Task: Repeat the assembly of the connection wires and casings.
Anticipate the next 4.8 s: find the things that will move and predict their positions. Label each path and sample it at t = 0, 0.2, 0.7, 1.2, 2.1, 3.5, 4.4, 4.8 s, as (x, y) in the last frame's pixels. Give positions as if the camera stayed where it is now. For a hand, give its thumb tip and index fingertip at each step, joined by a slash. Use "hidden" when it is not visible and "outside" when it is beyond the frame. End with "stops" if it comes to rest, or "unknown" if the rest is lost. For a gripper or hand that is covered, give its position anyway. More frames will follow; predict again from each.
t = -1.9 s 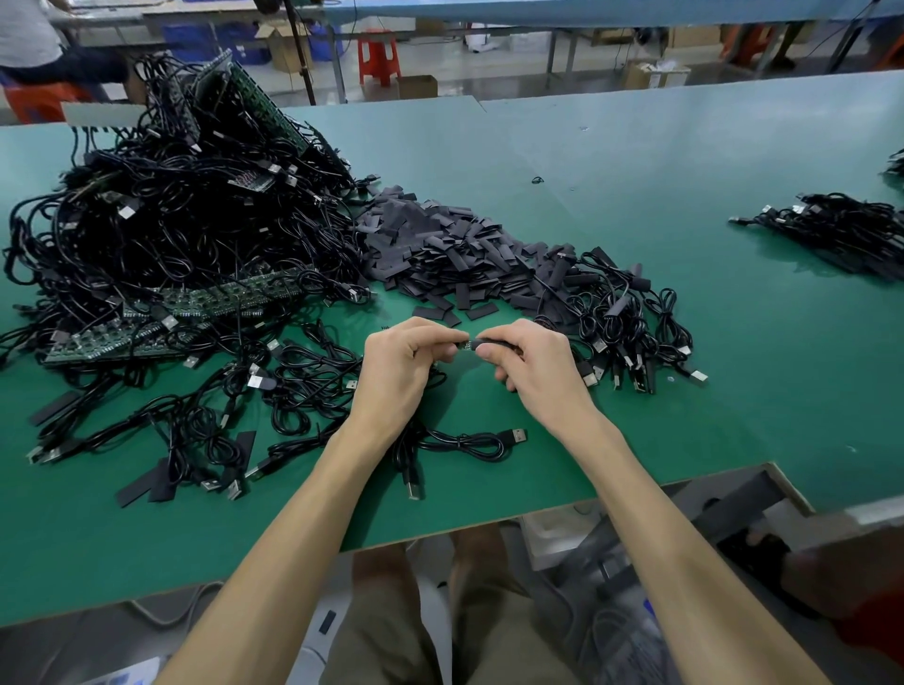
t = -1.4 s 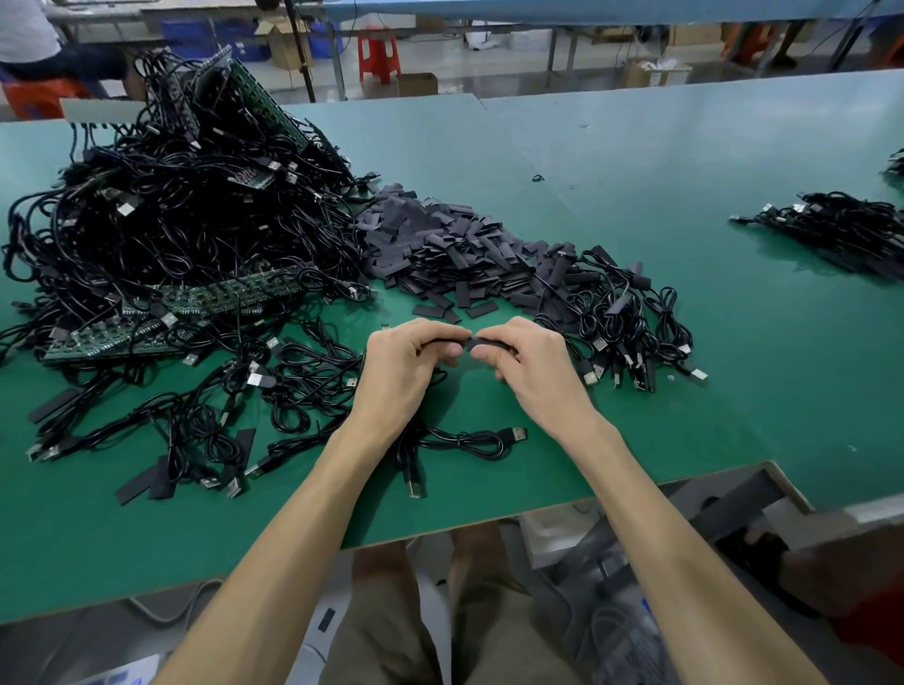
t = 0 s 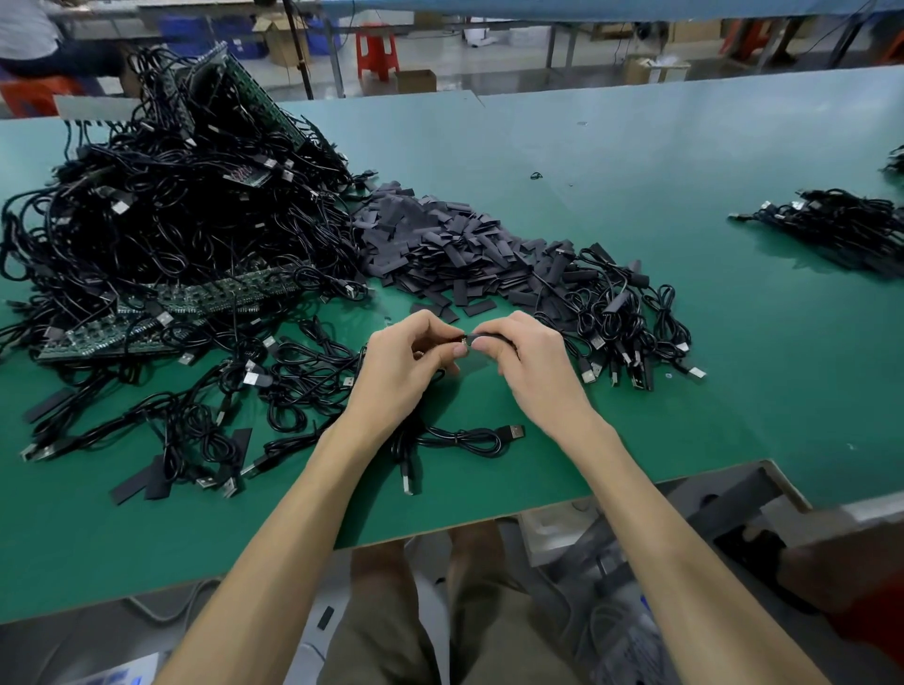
right hand: (480, 340)/(473, 338) (482, 342)/(473, 340) (477, 340)/(470, 348) (474, 332)/(470, 357) (471, 346)/(465, 352) (460, 352)/(467, 341) (468, 349)/(471, 337) (467, 349)/(471, 337)

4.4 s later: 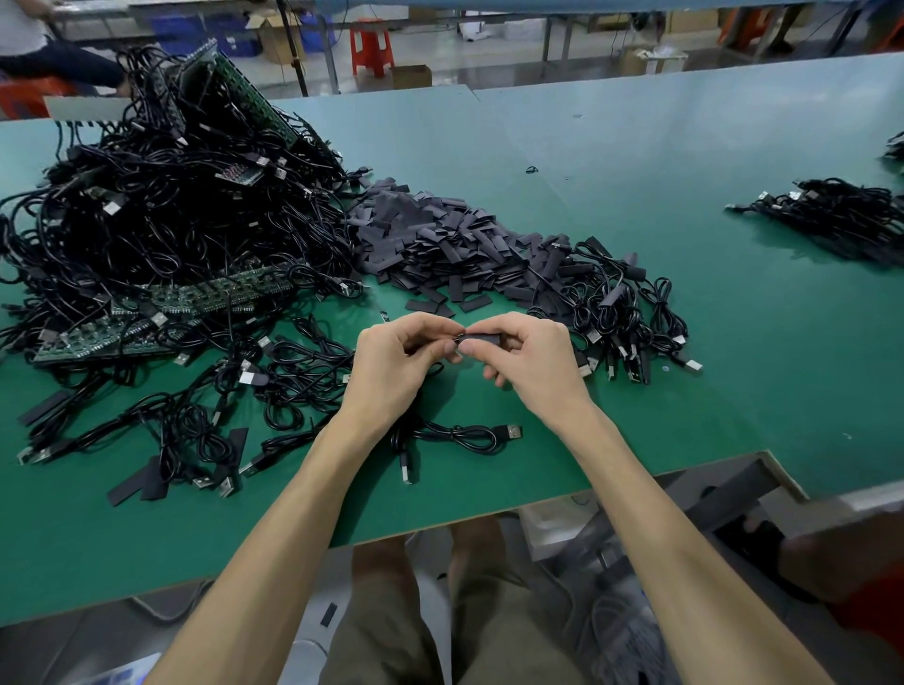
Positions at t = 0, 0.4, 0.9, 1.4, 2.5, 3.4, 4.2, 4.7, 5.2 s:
flat black sleeve casing: (480, 339) (481, 340) (480, 341) (481, 336) (484, 335) (474, 329) (459, 335) stops
right hand: (464, 346)/(466, 334) (463, 346)/(466, 334) (463, 345)/(465, 334) (465, 342)/(465, 331) (468, 336)/(465, 339) (494, 318)/(478, 315) (476, 332)/(478, 331) (478, 334)/(476, 332) (478, 335)/(470, 329)

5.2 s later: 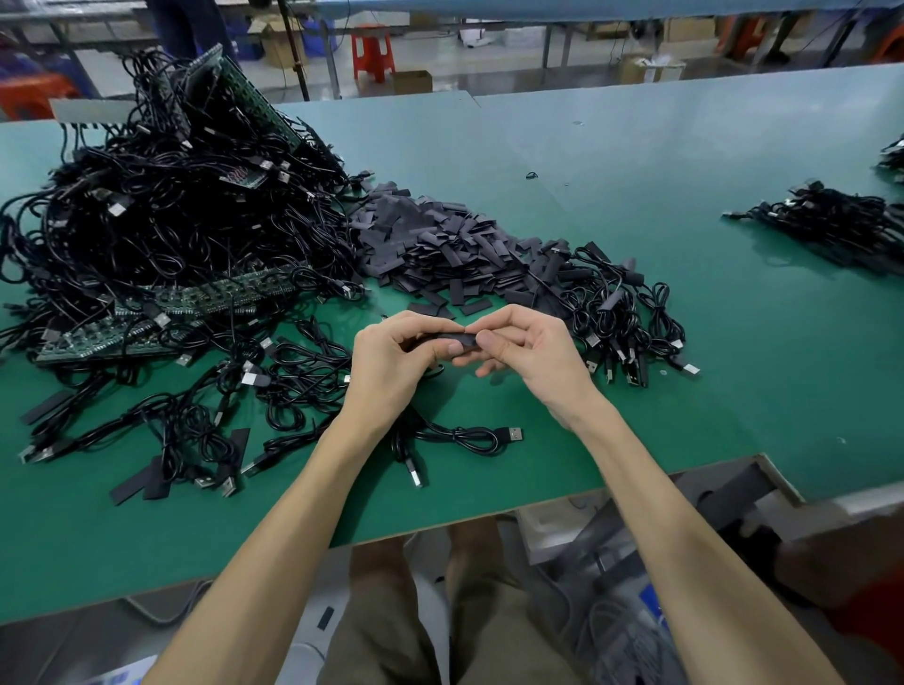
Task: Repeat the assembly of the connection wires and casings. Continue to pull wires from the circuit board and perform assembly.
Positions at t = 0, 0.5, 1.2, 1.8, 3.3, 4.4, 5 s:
black coiled USB cable: (403, 434) (403, 435) (403, 435) (414, 414) hidden hidden hidden
flat black sleeve casing: (456, 342) (454, 344) (453, 338) (490, 312) hidden hidden hidden
small green circuit board strip: hidden hidden hidden hidden (390, 350) (421, 344) (394, 335)
black coiled USB cable: hidden hidden hidden hidden hidden (443, 391) (474, 371)
black coiled USB cable: (469, 438) (469, 438) (469, 438) (469, 438) (469, 438) (473, 468) (466, 435)
left hand: (456, 346)/(461, 330) (466, 350)/(465, 334) (468, 347)/(468, 328) (459, 337)/(462, 344) (523, 289)/(554, 256) (417, 329)/(418, 316) (368, 315)/(362, 298)
right hand: (478, 337)/(470, 332) (475, 341)/(476, 335) (477, 336)/(480, 330) (510, 310)/(511, 304) (488, 352)/(480, 349) (452, 351)/(454, 340) (519, 324)/(509, 310)

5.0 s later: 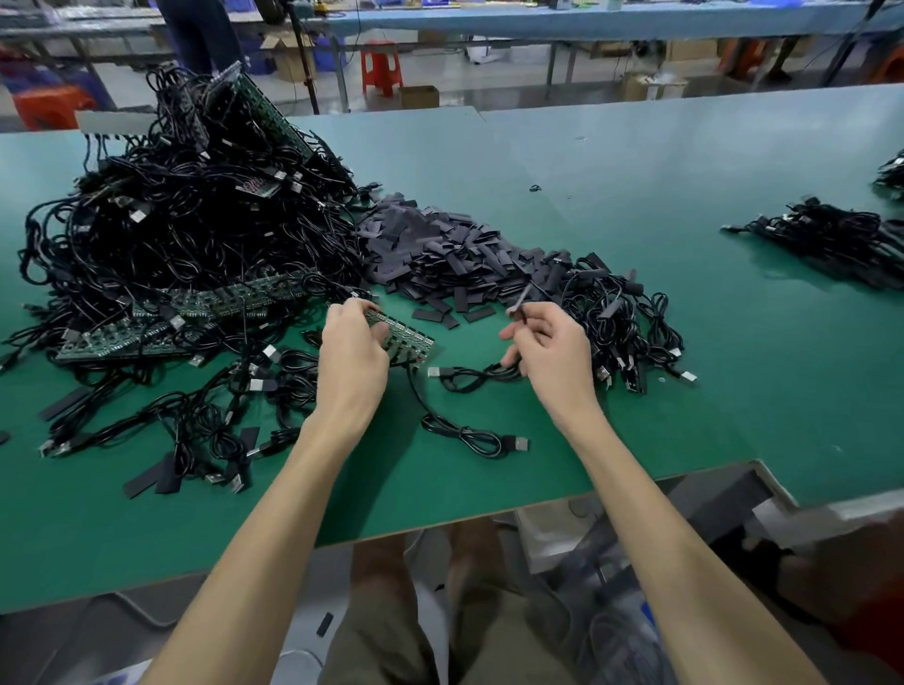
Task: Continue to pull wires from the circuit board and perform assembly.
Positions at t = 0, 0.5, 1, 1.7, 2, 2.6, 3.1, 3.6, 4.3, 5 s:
small green circuit board strip: (401, 339) (364, 341) stops
black coiled USB cable: (477, 376) (493, 362) (484, 361) (471, 359) stops
flat black sleeve casing: hidden hidden hidden (438, 315) (453, 329) (466, 334) (454, 321) (458, 328) (459, 335) (462, 339)
left hand: (376, 320)/(371, 304) (446, 316)/(443, 304) (438, 306)/(432, 309) (439, 321)/(450, 305) (459, 331)/(468, 323) (470, 345)/(468, 321) (450, 332)/(453, 313) (445, 339)/(453, 316) (440, 340)/(456, 325) (450, 346)/(459, 328)
right hand: (522, 331)/(512, 318) (530, 308)/(525, 309) (512, 317)/(512, 318) (488, 334)/(484, 326) (476, 340)/(472, 337) (483, 337)/(480, 343) (492, 327)/(481, 330) (487, 333)/(478, 336) (484, 337)/(479, 349) (485, 335)/(477, 339)

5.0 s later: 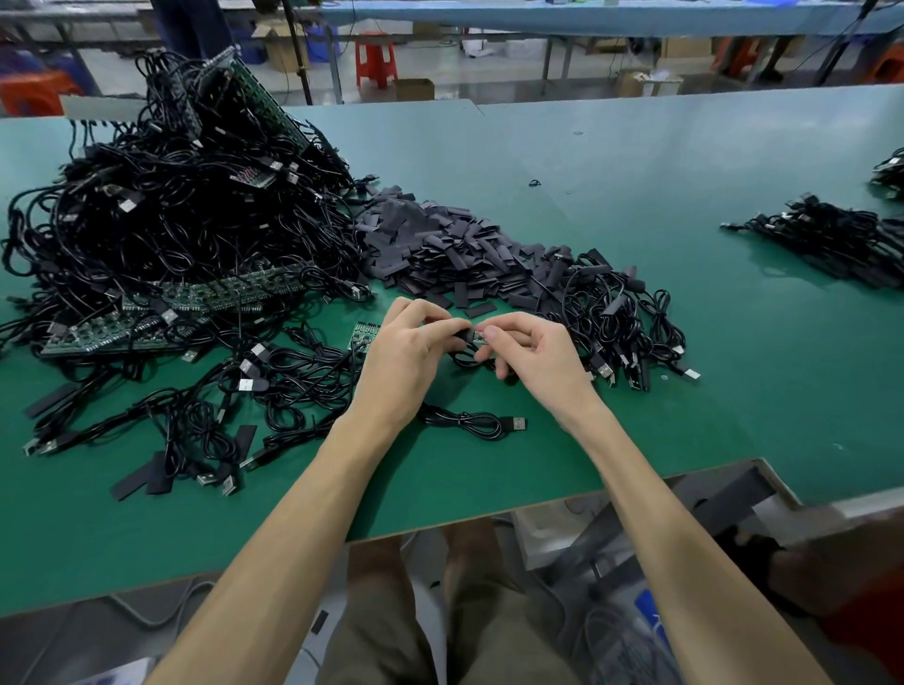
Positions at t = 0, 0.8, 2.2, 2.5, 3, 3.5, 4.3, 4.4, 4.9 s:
flat black sleeve casing: (463, 335) (471, 340) (474, 343) (476, 340) (469, 334) (472, 337) (468, 318) stops
left hand: (451, 342)/(460, 323) (456, 343)/(470, 331) (450, 347)/(463, 339) (459, 345)/(468, 338) (445, 338)/(462, 327) (453, 342)/(468, 330) (472, 327)/(453, 312) (472, 327)/(456, 309) (471, 335)/(452, 315)
right hand: (487, 330)/(479, 334) (487, 335)/(489, 347) (488, 341)/(488, 349) (487, 336)/(490, 349) (491, 332)/(488, 342) (487, 337)/(485, 346) (493, 331)/(488, 346) stops

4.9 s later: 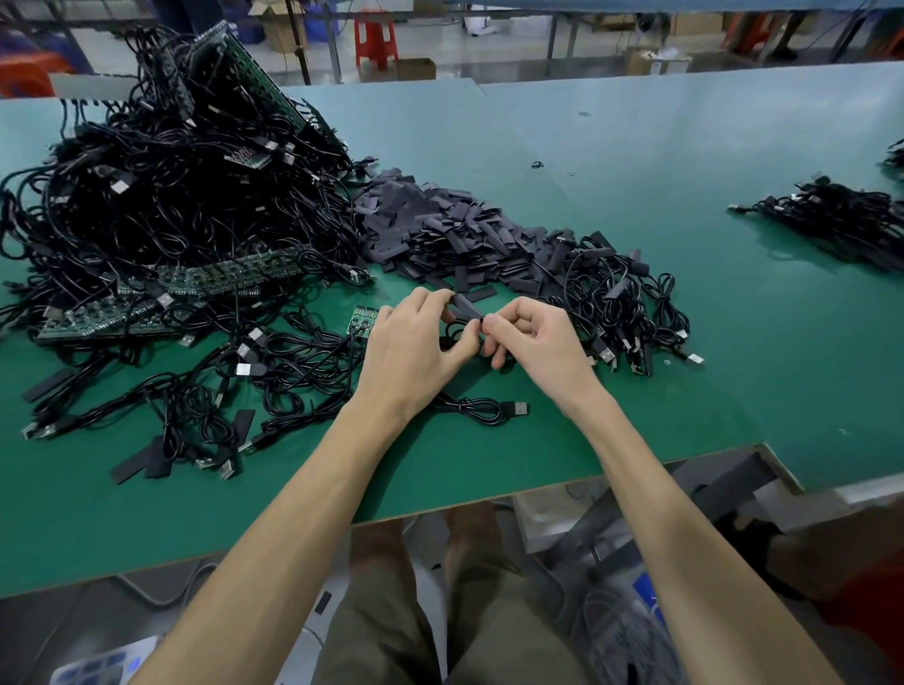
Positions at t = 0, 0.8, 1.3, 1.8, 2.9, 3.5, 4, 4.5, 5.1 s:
small green circuit board strip: (363, 322) (363, 322) (363, 322) (363, 322) (363, 322) (363, 322) (363, 322) (363, 322) (437, 337)
black coiled USB cable: (456, 335) (455, 335) (456, 335) (458, 337) (484, 350) (473, 351) (575, 286) hidden hidden
black coiled USB cable: (477, 408) (477, 408) (477, 408) (477, 408) (477, 408) (477, 408) (477, 408) (477, 408) (506, 428)
left hand: (471, 320)/(451, 300) (469, 327)/(449, 295) (468, 329)/(450, 298) (451, 296)/(453, 300) (462, 307)/(474, 318) (465, 297)/(474, 311) (591, 254)/(566, 280) (456, 295)/(466, 284) (444, 326)/(432, 321)
right hand: (488, 322)/(491, 336) (488, 326)/(490, 340) (483, 331)/(490, 344) (485, 327)/(488, 333) (488, 318)/(481, 301) (476, 309)/(479, 295) (487, 341)/(481, 351) (481, 334)/(473, 328) (465, 342)/(466, 330)

